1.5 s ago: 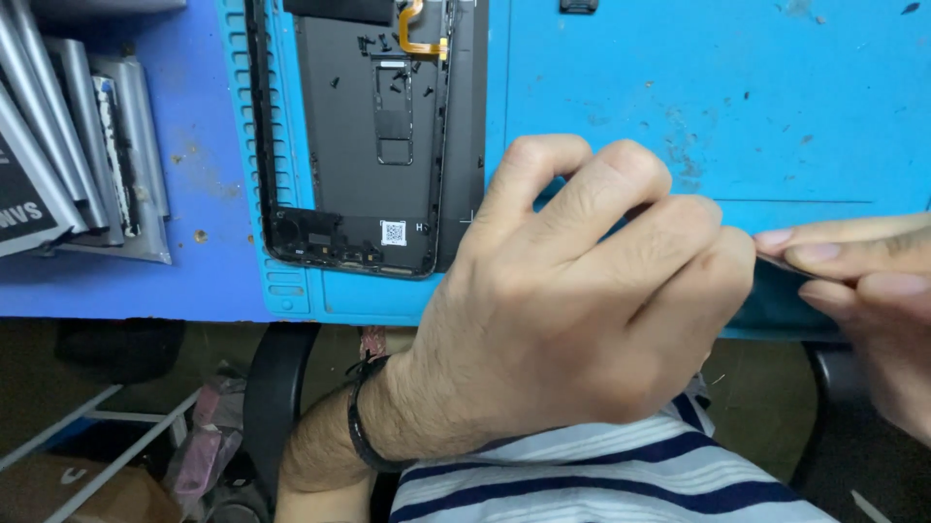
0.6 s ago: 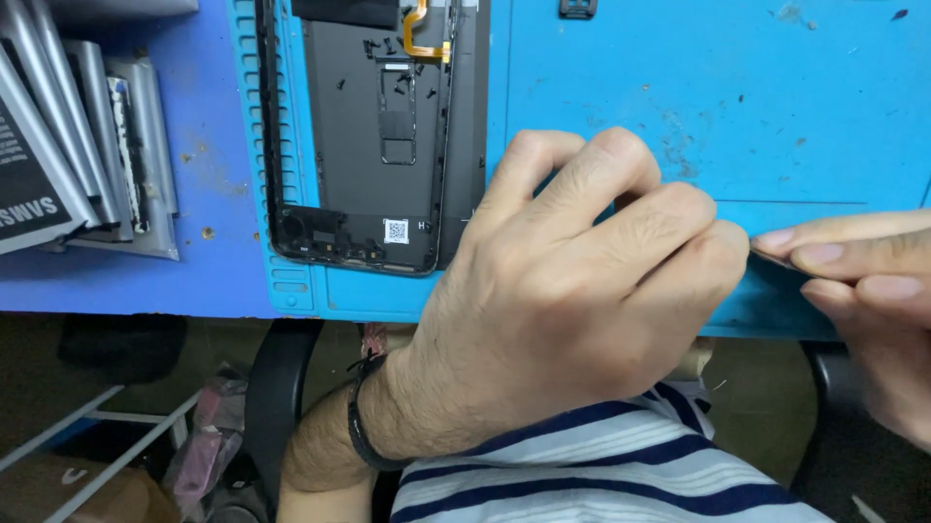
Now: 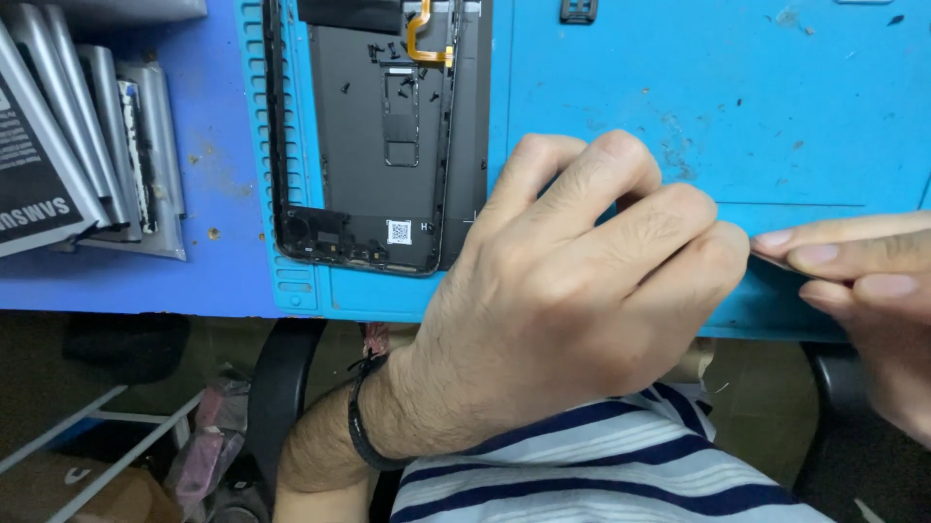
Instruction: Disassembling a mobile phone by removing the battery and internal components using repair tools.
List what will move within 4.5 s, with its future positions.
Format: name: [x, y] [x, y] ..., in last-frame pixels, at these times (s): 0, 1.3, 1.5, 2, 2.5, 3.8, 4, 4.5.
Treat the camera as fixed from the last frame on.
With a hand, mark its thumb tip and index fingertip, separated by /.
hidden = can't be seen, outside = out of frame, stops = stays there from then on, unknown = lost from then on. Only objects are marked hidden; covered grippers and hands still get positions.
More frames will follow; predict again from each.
thin metal blade tool: [790, 267] [875, 260] [820, 277] [838, 258] [823, 270] [803, 279] stops
small circuit board: hidden [765, 245] [775, 205] [788, 265] [777, 254] [758, 255] hidden hidden
left hand: [680, 203]/[670, 274] [697, 185]/[684, 270] [732, 198]/[722, 236] [765, 228]/[774, 239] [784, 224]/[696, 252] [693, 184]/[670, 263] [746, 212]/[696, 267] [731, 230]/[723, 263]
right hand: [846, 311]/[876, 289] [897, 273]/[859, 246] [848, 274]/[832, 278] [865, 252]/[852, 255] [871, 259]/[837, 255] [842, 287]/[865, 304] [806, 327]/[868, 301] [846, 293]/[883, 298]

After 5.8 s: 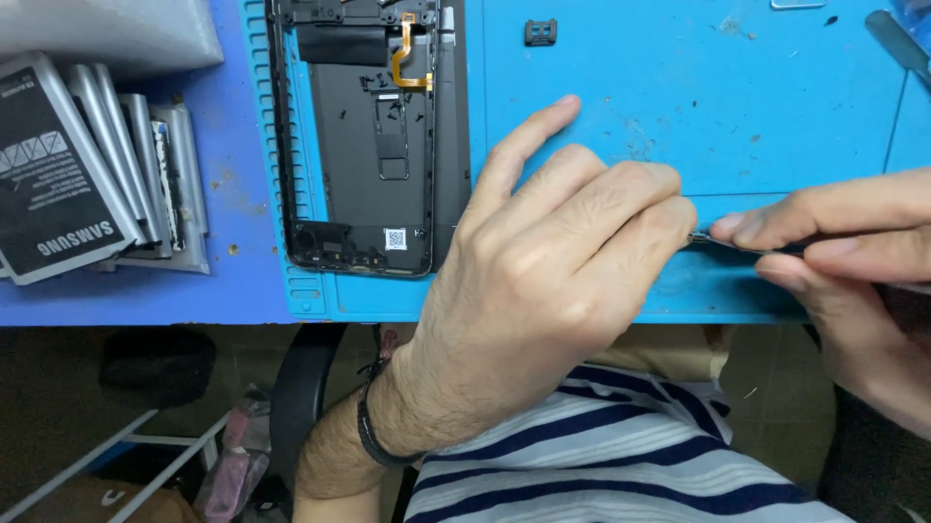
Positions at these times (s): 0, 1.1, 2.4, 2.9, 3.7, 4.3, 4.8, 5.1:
thin metal blade tool: [764, 251] [760, 252] [765, 263] [763, 259] [780, 254] [774, 265] [773, 264] [784, 269]
left hand: [654, 187]/[664, 226] [643, 179]/[650, 229] [639, 179]/[643, 234] [641, 179]/[642, 234] [645, 176]/[647, 232] [639, 194]/[649, 243] [651, 208]/[654, 250] [661, 235]/[681, 245]
right hand: [763, 241]/[755, 236] [762, 252]/[761, 250] [814, 282]/[852, 272] [775, 272]/[815, 261] [811, 254]/[783, 241] [779, 286]/[837, 275] [783, 298]/[827, 271] [812, 278]/[846, 286]

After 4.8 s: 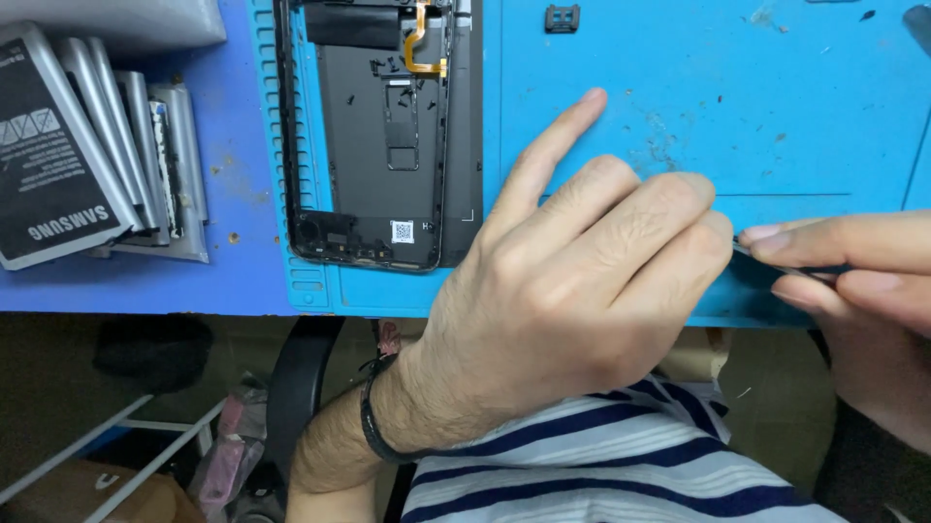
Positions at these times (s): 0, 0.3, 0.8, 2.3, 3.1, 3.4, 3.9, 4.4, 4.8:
small circuit board: [736, 241] hidden hidden [736, 260] [748, 242] [747, 239] hidden hidden hidden
left hand: [686, 212]/[682, 255] [700, 241]/[712, 250] [699, 233]/[704, 247] [707, 232]/[702, 260] [707, 228]/[715, 253] [688, 235]/[706, 258] [683, 230]/[693, 263] [684, 242]/[699, 266] [685, 249]/[697, 271]
right hand: [800, 305]/[852, 279] [832, 286]/[870, 295] [839, 337]/[877, 302] [823, 250]/[788, 244] [860, 276]/[883, 273] [831, 280]/[862, 271] [832, 277]/[869, 278] [826, 280]/[859, 273] [818, 280]/[849, 280]

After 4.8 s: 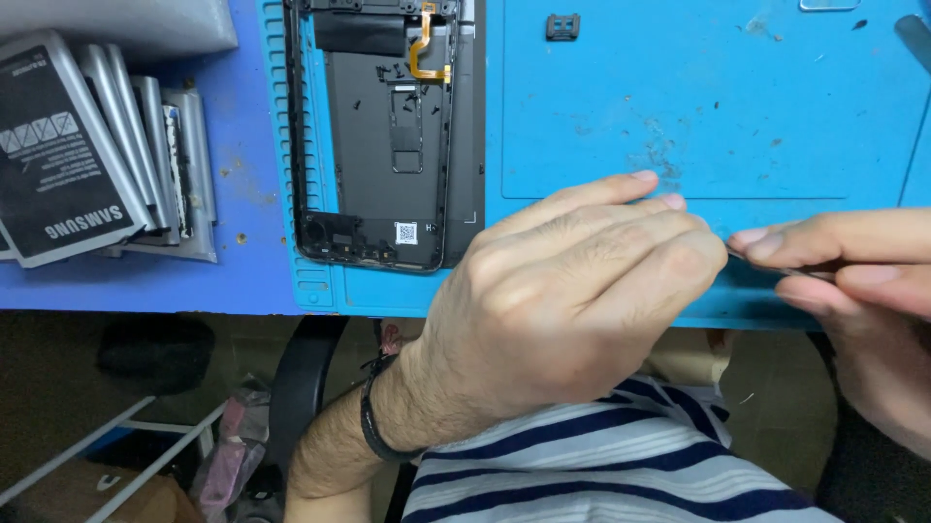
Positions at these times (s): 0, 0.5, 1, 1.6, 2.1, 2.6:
thin metal blade tool: [791, 270] [880, 266] [805, 279] [797, 282] stops
right hand: [814, 282]/[844, 281] [893, 263]/[836, 243] [831, 288]/[860, 290] [824, 335]/[849, 296] [798, 331]/[840, 298] [787, 303]/[832, 293]

